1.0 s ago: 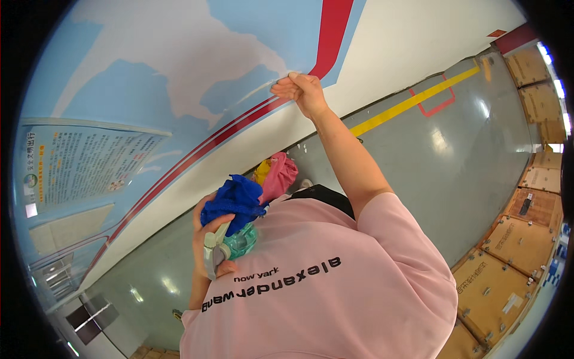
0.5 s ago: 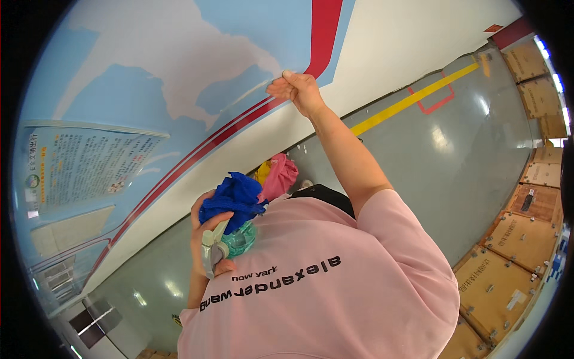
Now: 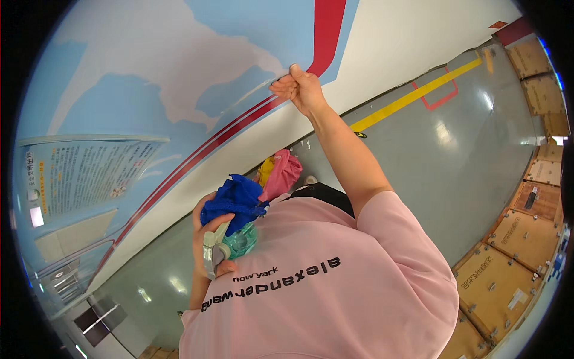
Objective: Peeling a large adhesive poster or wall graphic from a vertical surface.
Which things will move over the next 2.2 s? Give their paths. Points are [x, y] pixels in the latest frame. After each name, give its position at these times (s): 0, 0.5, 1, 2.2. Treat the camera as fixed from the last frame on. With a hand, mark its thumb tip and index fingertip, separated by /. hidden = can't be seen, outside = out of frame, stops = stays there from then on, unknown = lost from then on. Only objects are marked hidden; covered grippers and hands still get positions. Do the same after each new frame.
right hand: [292, 63]/[278, 80] [279, 66]/[271, 82] [284, 65]/[271, 81] [285, 65]/[275, 79]

